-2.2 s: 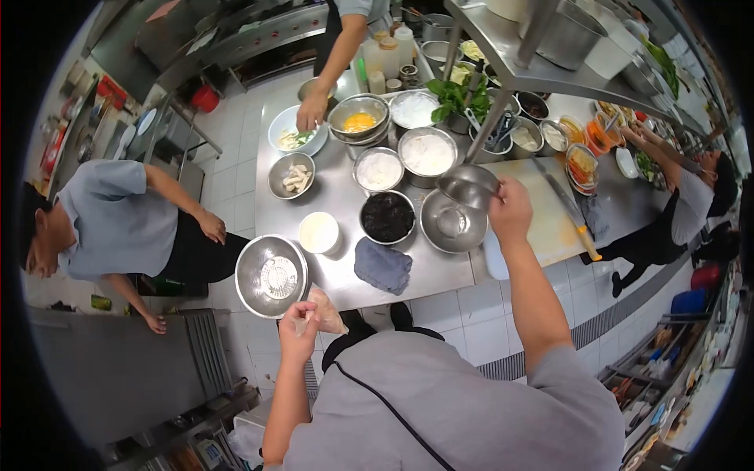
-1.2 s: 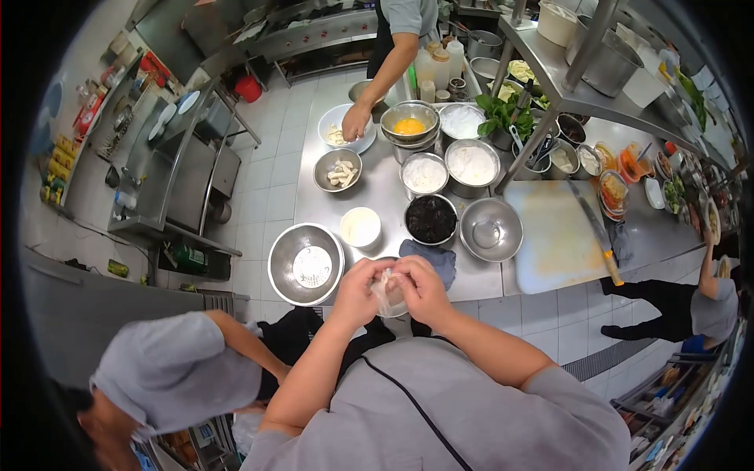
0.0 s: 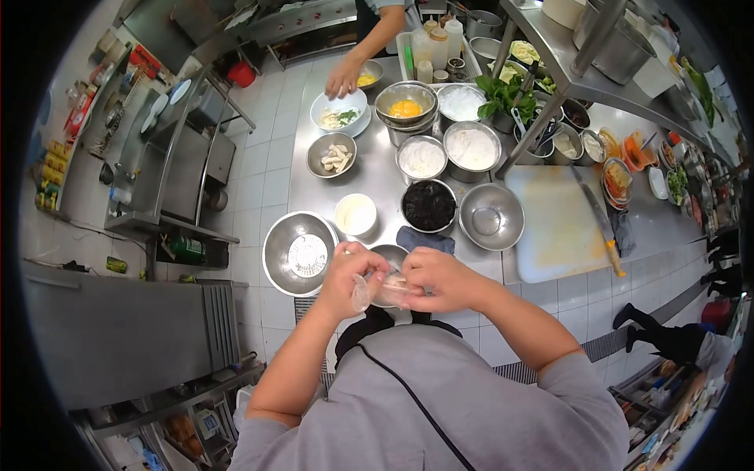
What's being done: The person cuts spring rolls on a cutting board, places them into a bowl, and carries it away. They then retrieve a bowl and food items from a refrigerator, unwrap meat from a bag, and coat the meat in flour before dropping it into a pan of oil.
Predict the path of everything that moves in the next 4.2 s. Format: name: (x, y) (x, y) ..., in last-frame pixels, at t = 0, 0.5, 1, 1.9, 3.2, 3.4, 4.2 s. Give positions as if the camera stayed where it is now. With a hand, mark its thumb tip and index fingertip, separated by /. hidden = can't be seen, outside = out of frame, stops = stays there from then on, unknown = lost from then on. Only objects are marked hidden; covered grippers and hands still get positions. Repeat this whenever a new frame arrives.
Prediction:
clear plastic bag: (375, 288) (379, 274) (402, 230) (403, 239) (372, 246) (355, 254) (288, 323)
raw meat pieces: (395, 286) (393, 275) (394, 244) (393, 257) (383, 275) stops
left hand: (379, 270)/(381, 265) (377, 258)/(377, 245) (394, 274)/(388, 262) (383, 253)/(378, 251) (352, 234)/(357, 239) (339, 235)/(348, 238) (266, 322)/(269, 314)
right hand: (407, 302)/(426, 287) (404, 295)/(408, 266) (404, 227)/(387, 214) (407, 232)/(381, 230) (387, 256)/(365, 253) (388, 258)/(364, 254) (381, 266)/(376, 250)

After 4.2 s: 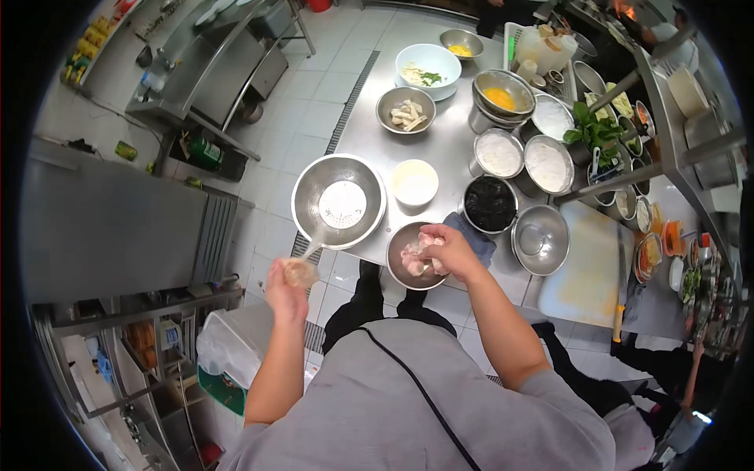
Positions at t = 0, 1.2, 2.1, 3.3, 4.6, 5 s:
small steel mixing bowl: (417, 256) (423, 261) (269, 146) (207, 178) (200, 180) (183, 169)
raw meat pieces: (423, 256) (424, 259) (261, 149) (204, 179) (197, 180) (179, 170)
steel refrigerator door: (112, 230) (132, 234) (98, 295) (106, 251) stops
left hand: (276, 263)/(282, 255) (76, 169)/(70, 171) (168, 312)/(171, 305) (173, 198)/(166, 203) (190, 203)/(196, 199) (188, 199)/(182, 196)
right hand: (425, 248)/(422, 228) (429, 281)/(437, 270) (277, 144)/(276, 133) (208, 171)/(212, 166) (203, 174)/(206, 169) (183, 169)/(187, 167)

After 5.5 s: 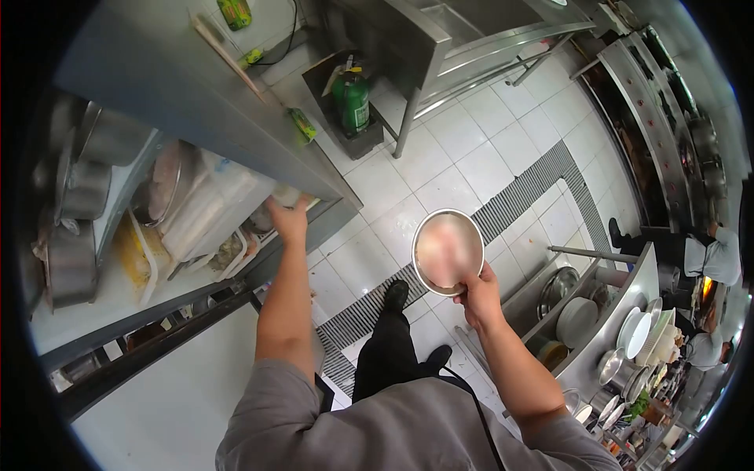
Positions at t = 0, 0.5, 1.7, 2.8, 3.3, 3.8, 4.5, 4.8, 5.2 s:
small steel mixing bowl: (448, 252) (510, 287) (615, 308) (663, 260) (675, 276) (681, 292) (685, 299) (678, 286) (685, 287)
raw meat pieces: (444, 251) (506, 285) (613, 305) (662, 260) (675, 275) (681, 291) (684, 298) (678, 285) (685, 286)
steel refrigerator door: (165, 394) (183, 398) (93, 181) stops
yellow squeeze bottle: (286, 197) (300, 207) hidden hidden hidden hidden hidden hidden hidden
short translucent squeeze bottle: hidden hidden hidden (675, 348) (690, 348) (688, 312) (669, 343) hidden hidden
tall translucent squeeze bottle: hidden hidden hidden (664, 341) (664, 341) (664, 341) (664, 341) (668, 338) (697, 312)
left hand: (302, 193)/(268, 185) (340, 403)/(336, 401) (622, 295)/(619, 294) (665, 245)/(664, 245) (676, 263)/(675, 259) (682, 279)/(682, 273) (685, 287)/(685, 281) (679, 274)/(680, 268) (686, 275)/(686, 269)
right hand: (461, 269)/(461, 255) (523, 307)/(524, 289) (614, 332)/(619, 317) (675, 338)/(677, 349) (693, 339)/(693, 353) (686, 314)/(690, 310) (672, 341)/(672, 355) (675, 335)/(675, 349) (697, 311)/(699, 315)

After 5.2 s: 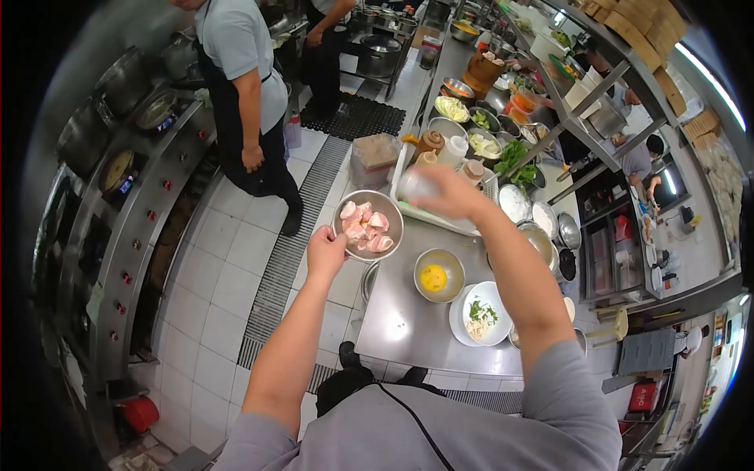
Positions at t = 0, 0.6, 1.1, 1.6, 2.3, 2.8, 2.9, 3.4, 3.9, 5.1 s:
small steel mixing bowl: (368, 225) (379, 212) (396, 226) (522, 374) outside (603, 457) (601, 457) (619, 439) (628, 415) (649, 335)
raw meat pieces: (365, 227) (378, 213) (395, 227) (521, 372) (569, 470) (607, 455) (606, 455) (619, 439) (628, 415) (650, 331)
tall translucent squeeze bottle: (417, 186) (430, 221) (447, 196) (441, 178) stops
left hand: (343, 233)/(334, 241) (356, 219)/(348, 227) (372, 234)/(363, 241) (514, 362)/(508, 358) (558, 428)/(556, 424) (601, 445)/(599, 443) (602, 443)/(601, 441) (617, 425)/(616, 422) (615, 396)/(612, 393) (601, 328)/(597, 325)
right hand: (422, 194)/(419, 171) (438, 231)/(427, 206) (460, 192)/(482, 179) (530, 389)/(531, 373) outside (597, 463)/(599, 461) (598, 462)/(599, 460) (615, 444)/(616, 442) (625, 420)/(625, 417) (649, 342)/(648, 338)

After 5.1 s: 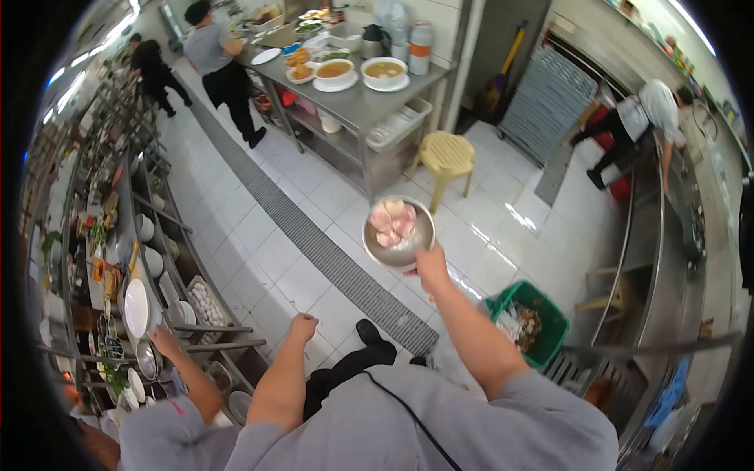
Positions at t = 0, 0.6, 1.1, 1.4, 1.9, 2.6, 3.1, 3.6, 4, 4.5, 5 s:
small steel mixing bowl: (398, 233) (308, 192) (204, 252) (178, 328) (169, 367) (185, 404) (173, 419) (178, 424) (173, 421) (162, 414) (147, 405)
raw meat pieces: (392, 223) (308, 196) (203, 253) (178, 330) (170, 367) (185, 404) (173, 420) (178, 424) (173, 421) (162, 415) (145, 409)
small shiny steel bowl: hidden hidden (120, 354) (120, 354) (120, 354) (131, 361) (127, 400) (139, 403) (131, 389) (134, 389) (138, 386)
left hand: (317, 316)/(312, 316) (280, 250)/(278, 249) (198, 266)/(199, 265) (188, 341)/(190, 341) (173, 376)/(178, 381) (186, 406)/(195, 412) (177, 425)/(184, 430) (184, 432)/(189, 435) (178, 428)/(183, 431) (166, 422)/(171, 426) (149, 411)/(154, 415)
right hand: (411, 248)/(409, 235) (319, 195)/(320, 192) (208, 241)/(208, 244) (169, 305)/(159, 302) (139, 341)/(135, 343) (126, 356)/(129, 353) (132, 396)/(128, 397) (141, 401)/(137, 402) (130, 391)/(127, 392) (131, 397)/(127, 398) (139, 400)/(139, 405)

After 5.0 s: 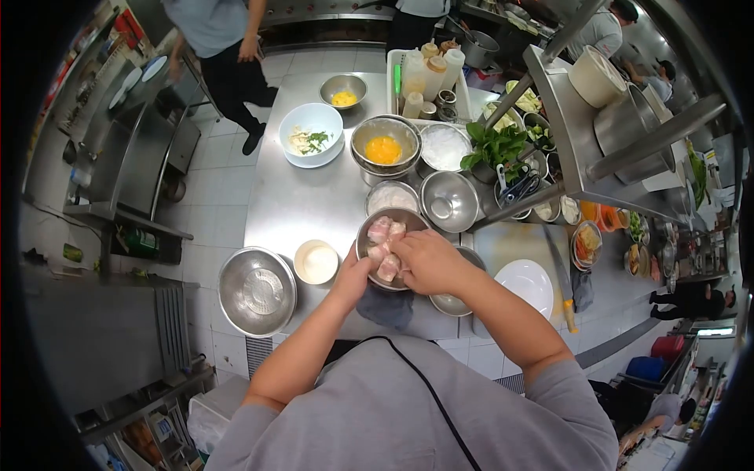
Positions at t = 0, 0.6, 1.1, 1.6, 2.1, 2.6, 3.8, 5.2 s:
small steel mixing bowl: (394, 247) (394, 243) (388, 231) (362, 261) (366, 262) (365, 266) hidden (414, 220)
raw meat pieces: (386, 247) (392, 244) (386, 227) (359, 256) (364, 256) (363, 261) hidden (410, 228)
left hand: (377, 258)/(376, 234) (371, 248)/(375, 238) (364, 242)/(364, 222) (338, 272)/(337, 252) (341, 272)/(343, 252) (340, 276)/(343, 257) unknown
right hand: (404, 264)/(399, 247) (397, 269)/(399, 261) (440, 133)/(440, 129) (432, 160)/(435, 149) (432, 160)/(434, 145) (435, 157)/(433, 145) (437, 159)/(431, 149) (411, 240)/(398, 223)

